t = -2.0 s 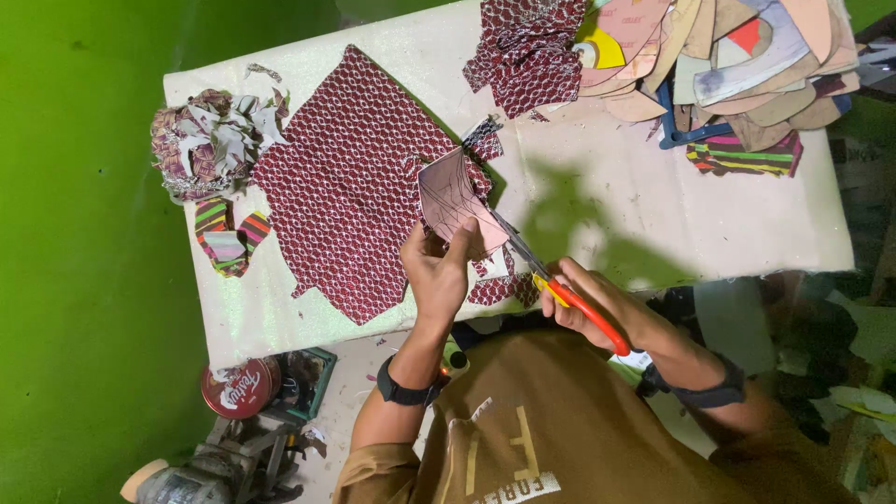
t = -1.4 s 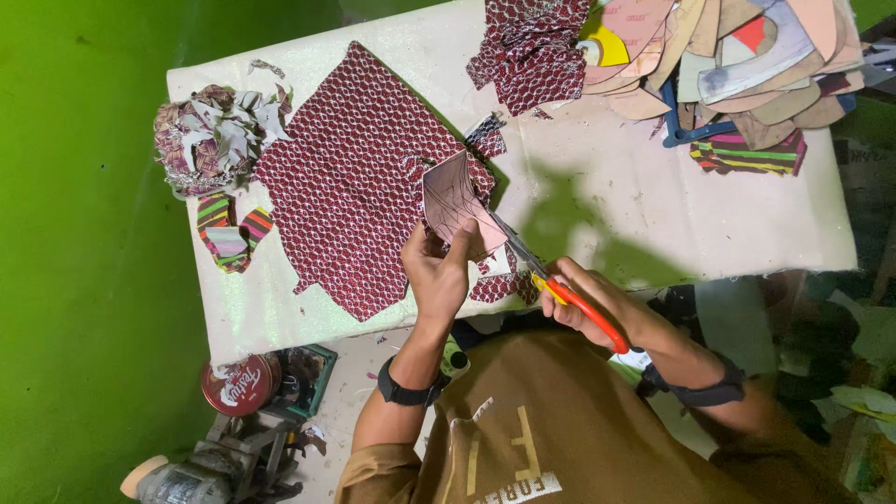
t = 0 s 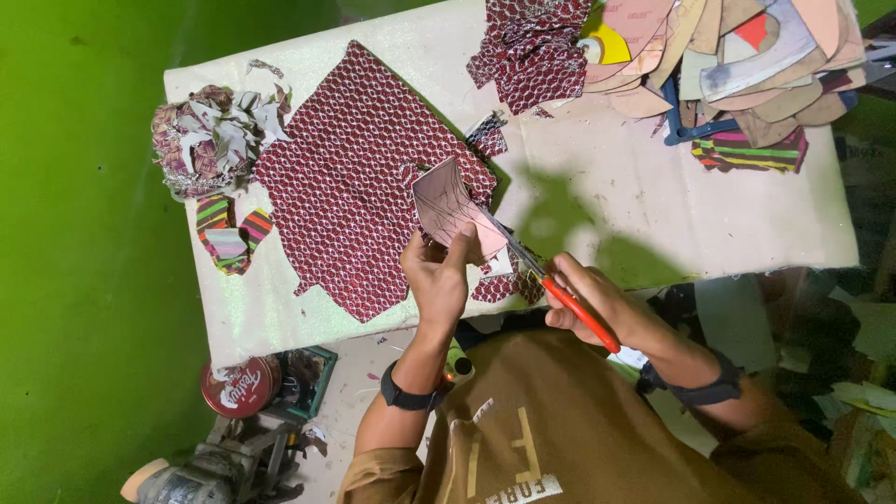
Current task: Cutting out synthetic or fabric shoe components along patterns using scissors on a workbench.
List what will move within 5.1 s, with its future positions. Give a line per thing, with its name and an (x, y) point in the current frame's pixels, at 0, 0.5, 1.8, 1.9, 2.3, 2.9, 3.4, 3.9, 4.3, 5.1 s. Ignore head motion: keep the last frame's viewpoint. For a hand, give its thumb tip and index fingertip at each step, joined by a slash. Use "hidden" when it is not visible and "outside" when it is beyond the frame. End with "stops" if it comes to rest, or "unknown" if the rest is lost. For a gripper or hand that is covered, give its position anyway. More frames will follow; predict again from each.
orange-handled scissors: (545, 277) (541, 278) (538, 279) (537, 279) (538, 282) (537, 281) (535, 280) (535, 277) (536, 277) (588, 296)
pink pattern template with maroon fabric piece: (456, 210) (458, 214) (463, 217) (463, 217) (468, 221) (469, 224) (476, 227) (478, 229) (483, 229) (452, 217)
left hand: (468, 229)/(467, 227) (470, 231)/(469, 227) (476, 233)/(471, 229) (475, 234)/(471, 228) (483, 239)/(477, 231) (485, 242)/(480, 236) (490, 244)/(483, 238) (493, 248)/(485, 232) (495, 247)/(489, 234) (471, 238)/(460, 219)
right hand: (538, 316)/(564, 289) (534, 323)/(557, 291) (532, 323)/(553, 285) (531, 328)/(552, 290) (530, 327)/(547, 282) (540, 337)/(552, 290) (535, 334)/(543, 287) (534, 337)/(551, 290) (536, 331)/(546, 288) (603, 285)/(597, 331)

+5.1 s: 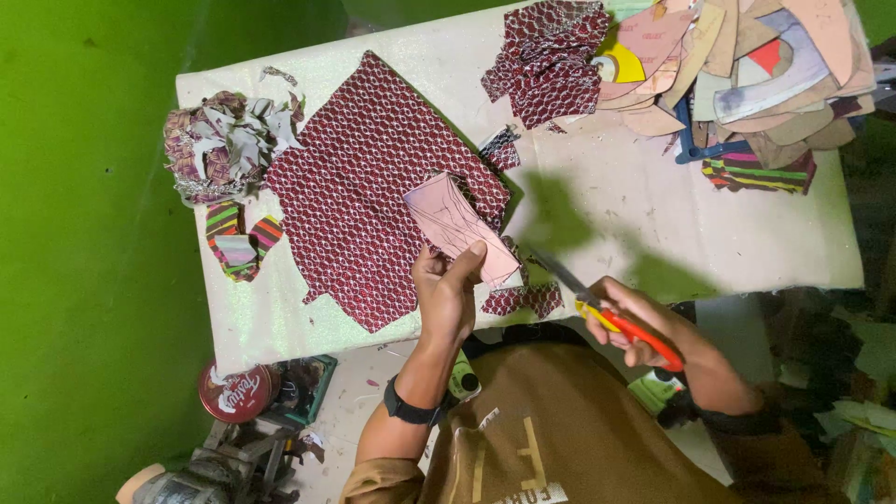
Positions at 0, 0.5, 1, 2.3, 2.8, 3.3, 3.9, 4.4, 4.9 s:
orange-handled scissors: (594, 304) (599, 233) (596, 235) (593, 246) (591, 248) (588, 256) (625, 286) (624, 307) (599, 292)
pink pattern template with maroon fabric piece: (459, 228) (515, 233) (541, 238) (541, 253) (544, 250) (543, 255) (516, 256) (506, 260) (528, 258)
left hand: (478, 249)/(467, 230) (528, 248)/(519, 234) (540, 238)/(539, 231) (532, 244)/(526, 232) (538, 240)/(521, 215) (533, 242)/(517, 219) (501, 240)/(486, 221) (491, 242)/(477, 221) (515, 240)/(501, 217)
right hand: (609, 292)/(604, 338) (566, 269)/(580, 233) (576, 270)/(597, 246) (585, 284)/(597, 256) (580, 284)/(591, 262) (582, 289)/(591, 258) (618, 324)/(623, 289) (626, 356)/(618, 318) (601, 332)/(603, 302)

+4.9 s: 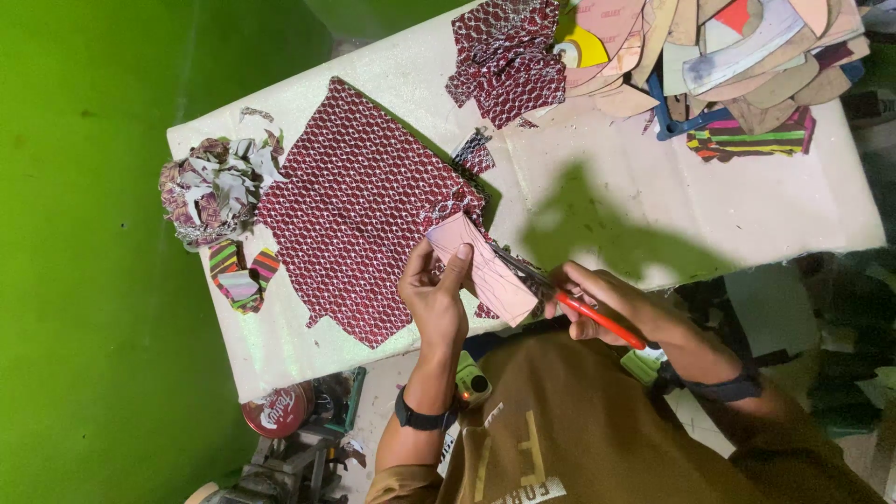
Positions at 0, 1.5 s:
orange-handled scissors: (557, 293) (421, 313)
pink pattern template with maroon fabric piece: (480, 266) (363, 288)
left hand: (464, 250)/(450, 227) (347, 271)/(335, 271)
right hand: (560, 333)/(564, 302) (402, 348)/(424, 317)

